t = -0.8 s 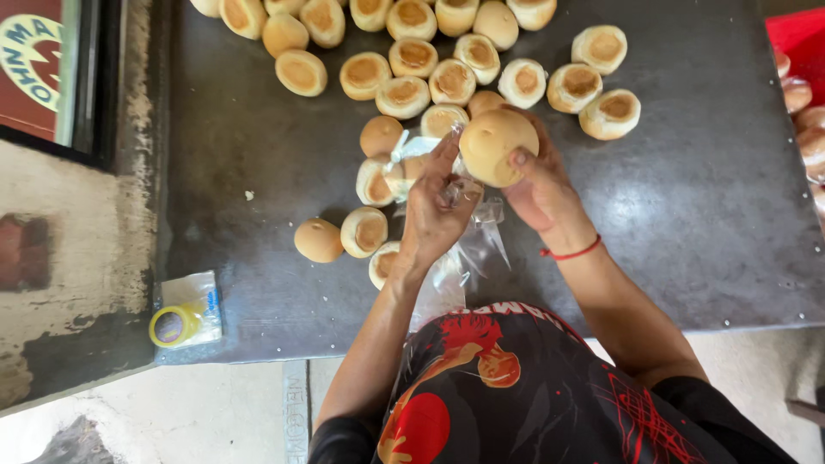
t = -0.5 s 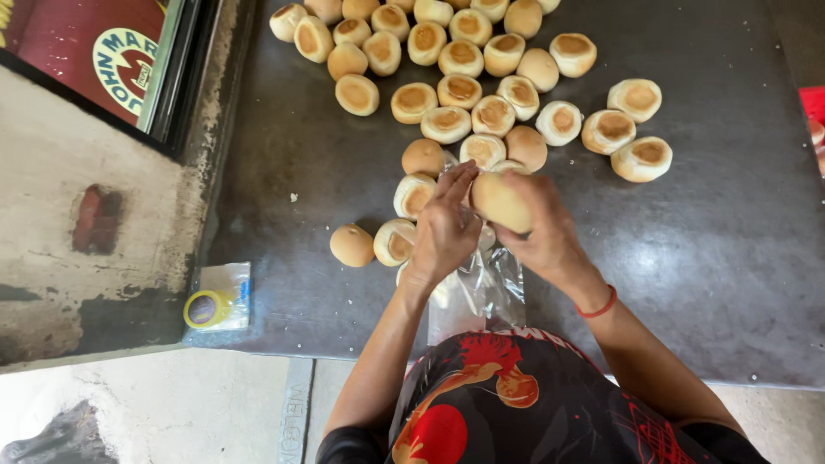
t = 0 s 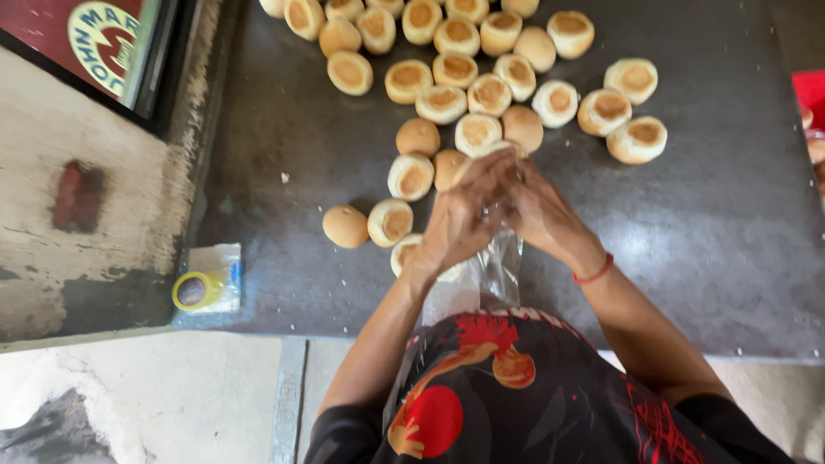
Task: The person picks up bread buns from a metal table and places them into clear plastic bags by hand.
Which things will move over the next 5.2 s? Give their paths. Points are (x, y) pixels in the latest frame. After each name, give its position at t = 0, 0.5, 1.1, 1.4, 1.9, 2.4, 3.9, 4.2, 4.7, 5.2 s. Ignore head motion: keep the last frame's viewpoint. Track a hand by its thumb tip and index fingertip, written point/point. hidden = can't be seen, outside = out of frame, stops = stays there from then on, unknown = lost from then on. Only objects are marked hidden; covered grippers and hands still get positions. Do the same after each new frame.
round golden bun: (496, 179) (488, 181) (488, 152) (516, 240) (489, 217) (478, 190) hidden hidden hidden hidden
clear plastic bag: (490, 206) (493, 175) (490, 143) (514, 233) (490, 215) (478, 189) hidden hidden hidden hidden
clear plastic bag: (500, 268) (500, 268) (500, 268) (500, 268) (500, 268) (500, 268) (537, 210) (549, 214) (502, 240) (505, 241)
left hand: (498, 210)/(512, 160) (476, 175)/(473, 168) (477, 175)/(476, 189) (507, 202)/(513, 208) (489, 179)/(487, 176) (471, 173)/(469, 174) (454, 192)/(459, 196) (535, 206)/(514, 156) (511, 191)/(508, 188) (494, 158)/(492, 148)
right hand: (501, 199)/(491, 163) (541, 172)/(540, 171) (508, 193)/(507, 188) (507, 184)/(501, 181) (495, 198)/(496, 183) (542, 187)/(548, 175) (575, 168)/(570, 178) (567, 162)/(566, 187) (512, 215)/(517, 197) (517, 192)/(506, 200)

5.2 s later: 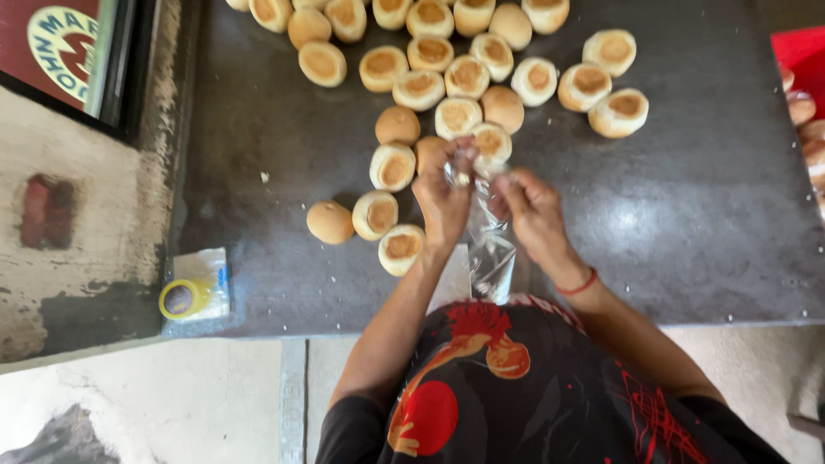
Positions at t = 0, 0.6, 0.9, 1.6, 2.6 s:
clear plastic bag: (489, 232) (543, 234) (516, 225) (495, 227) (462, 203)
pale bun with toasted base: (584, 86) (584, 86) (584, 86) (584, 86) (605, 137)
left hand: (473, 148)/(470, 137) (471, 148)/(470, 150) (496, 184)/(494, 177) (478, 190)/(476, 194) (448, 199)/(458, 171)
right hand: (500, 180)/(489, 189) (532, 157)/(529, 168) (512, 168)/(521, 174) (498, 188)/(499, 181) (635, 97)/(629, 82)

